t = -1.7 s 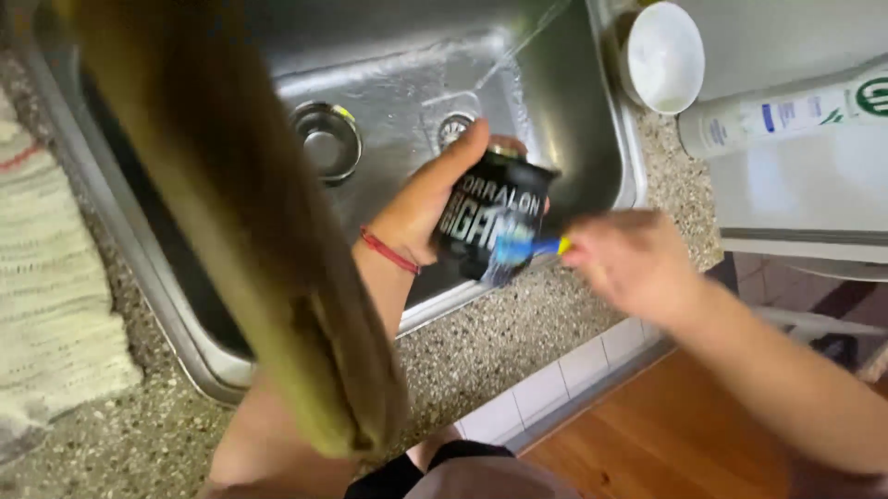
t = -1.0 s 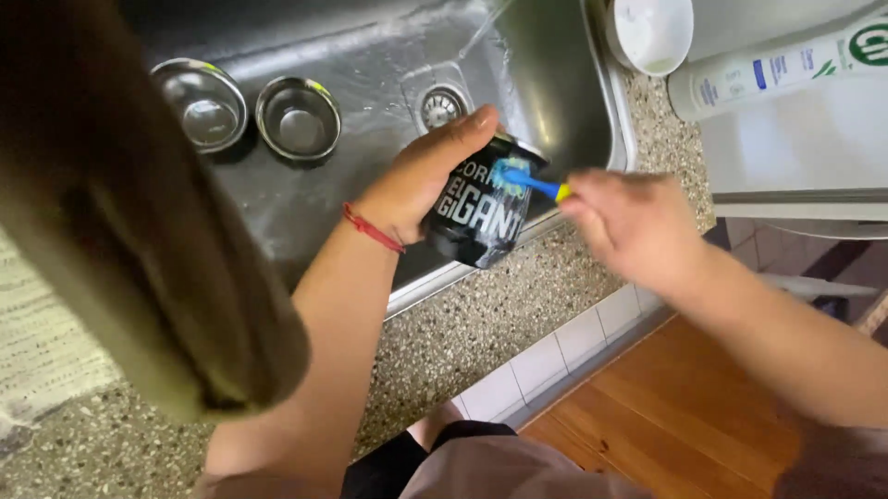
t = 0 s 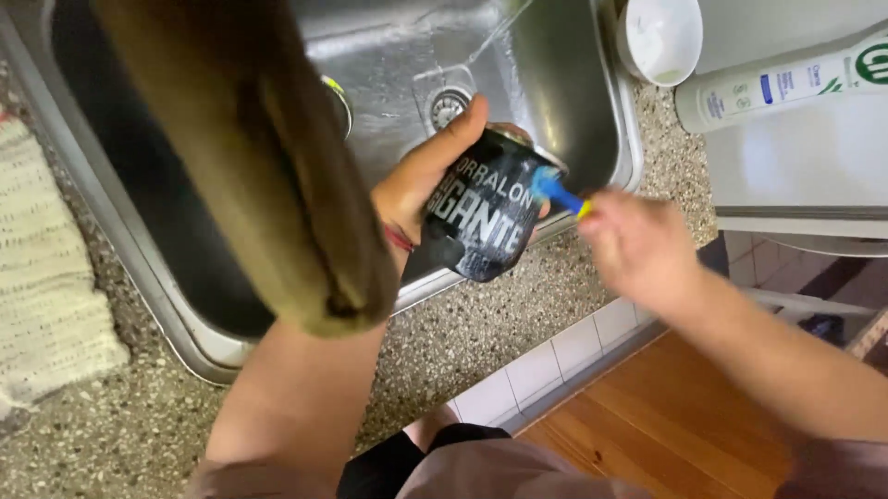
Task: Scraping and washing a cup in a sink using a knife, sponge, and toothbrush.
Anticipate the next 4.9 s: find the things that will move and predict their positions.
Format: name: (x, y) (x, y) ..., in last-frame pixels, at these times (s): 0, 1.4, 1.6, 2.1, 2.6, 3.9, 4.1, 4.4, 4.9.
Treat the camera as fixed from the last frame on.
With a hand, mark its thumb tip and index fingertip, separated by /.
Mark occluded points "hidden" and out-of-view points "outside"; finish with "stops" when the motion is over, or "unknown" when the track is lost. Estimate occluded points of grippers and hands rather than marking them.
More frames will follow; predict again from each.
black cup with white lettering: (490, 205) (489, 202) (494, 196) (498, 204) (500, 192) (511, 215) (511, 234) (506, 237) (500, 203)
blue and yellow toothbrush: (580, 208) (553, 194) (542, 205) (538, 211) (569, 205) (545, 252) (560, 245) (567, 255) (632, 213)
left hand: (484, 107)/(531, 147) (526, 159)/(488, 159) (527, 161)/(485, 158) (528, 164)/(469, 180) (504, 142)/(464, 169) (519, 180)/(470, 201) (523, 198)/(474, 214) (523, 201)/(468, 214) (497, 168)/(461, 194)
right hand: (572, 244)/(574, 258) (554, 224)/(561, 226) (541, 227)/(552, 219) (545, 212)/(551, 207) (562, 232)/(562, 230) (572, 259)/(564, 250) (583, 266)/(572, 252) (584, 278)/(572, 261) (650, 231)/(643, 231)

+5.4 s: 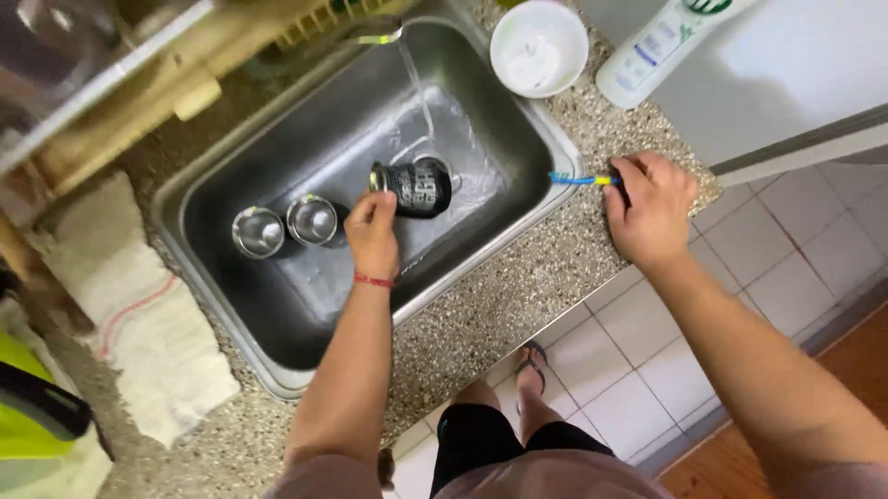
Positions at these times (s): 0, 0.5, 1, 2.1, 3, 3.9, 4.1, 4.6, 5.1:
black cup with white lettering: (413, 187) (417, 111) (376, 101) (380, 214) (398, 243) (390, 239) (366, 231) (366, 239) (354, 204)
yellow and green sponge: hidden hidden outside outside (365, 197) (405, 173) (418, 204) (355, 201) (337, 215)
left hand: (391, 193)/(392, 197) (408, 130)/(375, 98) (402, 93)/(375, 92) (380, 233)/(330, 205) (344, 211)/(339, 199) (339, 214)/(348, 183) (324, 205)/(331, 177) (305, 190)/(322, 168) (313, 177)/(320, 162)
right hand: (604, 191)/(612, 168) (590, 193)/(595, 162) (395, 72)/(383, 48) outside (343, 203)/(347, 177) (402, 198)/(389, 151) (406, 205)/(403, 159) (344, 198)/(343, 185) (324, 230)/(325, 206)

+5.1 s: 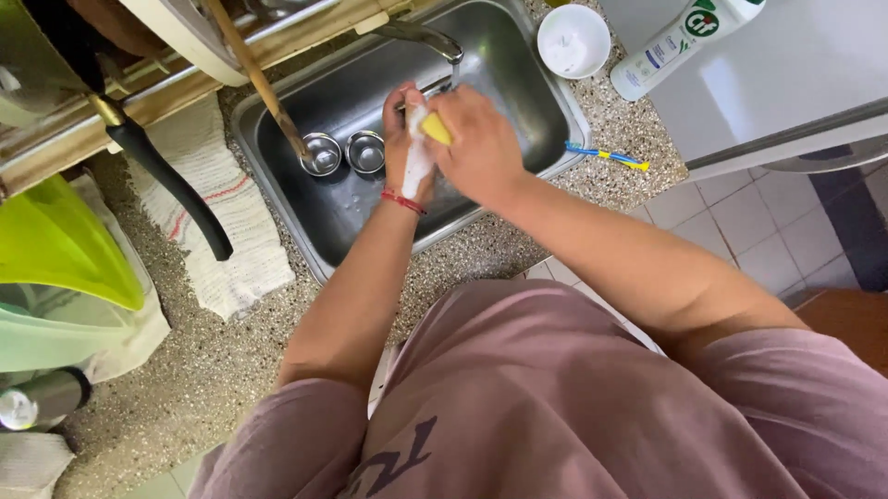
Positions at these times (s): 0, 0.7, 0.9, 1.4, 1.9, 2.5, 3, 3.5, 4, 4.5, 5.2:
black cup with white lettering: (434, 128) (454, 141) (451, 136) (452, 111) (434, 115) (463, 120) (488, 109) (435, 77) (438, 71) (455, 103) (457, 103)
yellow and green sponge: (434, 128) (492, 100) (494, 98) (487, 68) (444, 102) (492, 88) (513, 138) (523, 147) (519, 142) stops
left hand: (413, 99)/(413, 92) (416, 111)/(465, 85) (443, 116)/(454, 79) (439, 80)/(396, 46) (428, 73)/(415, 59) (434, 84)/(430, 99) (457, 86)/(460, 97) (431, 73)/(411, 91) (437, 119)/(414, 99) (435, 94)/(438, 101) (461, 114)/(457, 112)
right hand: (430, 134)/(436, 116) (484, 89)/(472, 99) (487, 83)/(471, 95) (480, 70)/(478, 73) (450, 113)/(454, 57) (490, 110)/(480, 95) (521, 142)/(519, 149) (533, 155)/(528, 137) (528, 149)/(527, 128) (531, 143)/(526, 126) (530, 141)/(524, 126)

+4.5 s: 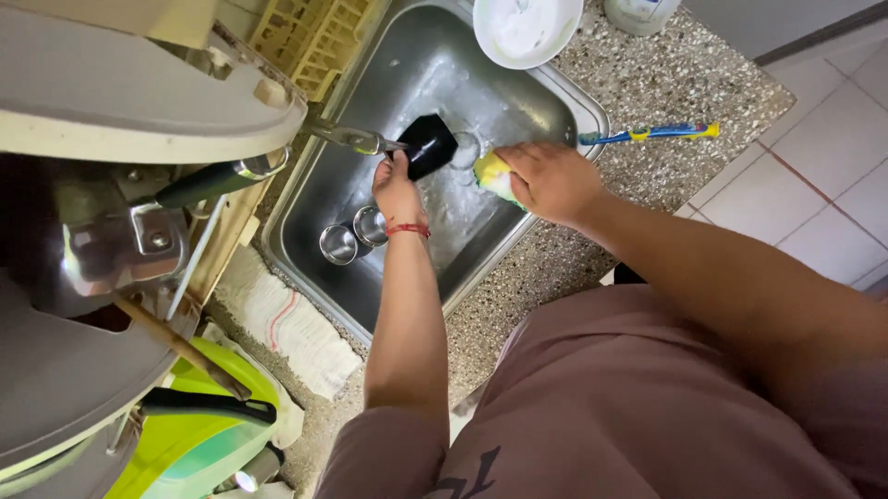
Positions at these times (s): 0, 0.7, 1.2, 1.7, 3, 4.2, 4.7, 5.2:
black cup with white lettering: (423, 146) (421, 153) (442, 158) (449, 134) (435, 151) (422, 161) (427, 196) (416, 246)
left hand: (397, 151)/(405, 154) (430, 163)/(426, 162) (407, 153)/(412, 154) (438, 126)/(432, 143) (411, 117)/(412, 117) (396, 147)/(402, 150) (377, 187)/(413, 170) (377, 225)/(421, 219)

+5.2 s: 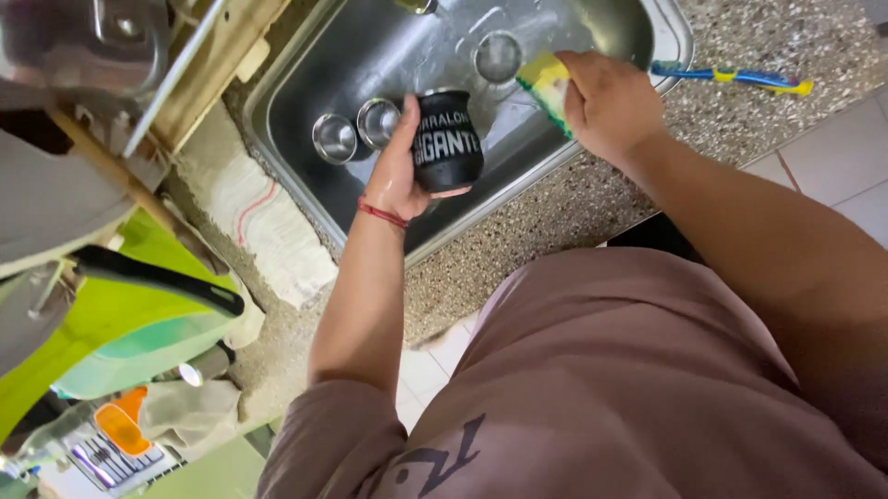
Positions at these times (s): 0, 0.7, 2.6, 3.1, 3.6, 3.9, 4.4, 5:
black cup with white lettering: (444, 141) (451, 180) (196, 197) (187, 203) stops
blue and yellow toothbrush: (731, 76) (731, 76) (731, 76) (731, 76) (725, 54) (741, 11) outside (682, 21)
yellow and green sponge: (548, 90) (548, 89) (554, 88) (656, 113) (661, 126) stops
black cup with steel rim: (380, 122) (380, 122) (380, 122) (387, 113) (435, 108) (450, 85) (463, 13) (458, 35)
left hand: (407, 100)/(451, 114) (460, 228)/(466, 141) (232, 202)/(199, 236) (407, 135)/(401, 126) (433, 127)/(435, 114) (441, 111)/(432, 89) (448, 28)/(447, 44) (468, 37)/(452, 29)
right hand: (574, 74)/(556, 54) (572, 75)/(557, 58) (581, 83)/(560, 59) (645, 143)/(637, 121) (747, 64)/(735, 43) (752, 33)/(750, 29) (721, 27)/(725, 5) (700, 48)/(685, 18)

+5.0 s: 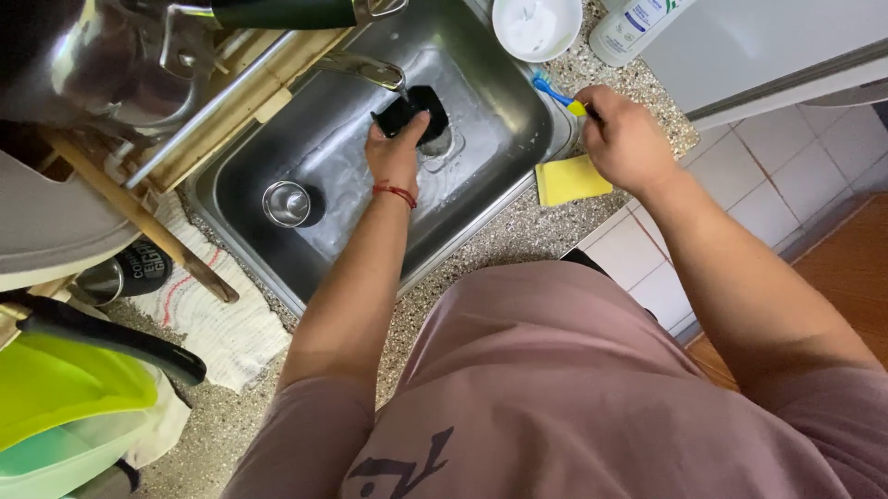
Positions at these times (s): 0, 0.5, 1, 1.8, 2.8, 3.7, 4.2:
blue and yellow toothbrush: (576, 107) (584, 116) (590, 117) (560, 23) (563, 31) (568, 66) (484, 181)
black cup with steel rim: (411, 116) (415, 115) (425, 107) (401, 173) (429, 198) (429, 177) (440, 175)
left hand: (421, 117)/(404, 113) (423, 110)/(399, 111) (413, 98)/(405, 99) (382, 178)/(392, 189) (400, 196)/(413, 186) (400, 190)/(417, 166) (424, 203)/(443, 175)
right hand: (592, 122)/(578, 104) (594, 132)/(586, 111) (599, 134)/(591, 111) (578, 56)/(572, 27) (577, 59)/(571, 37) (583, 63)/(559, 52) (518, 191)/(480, 171)

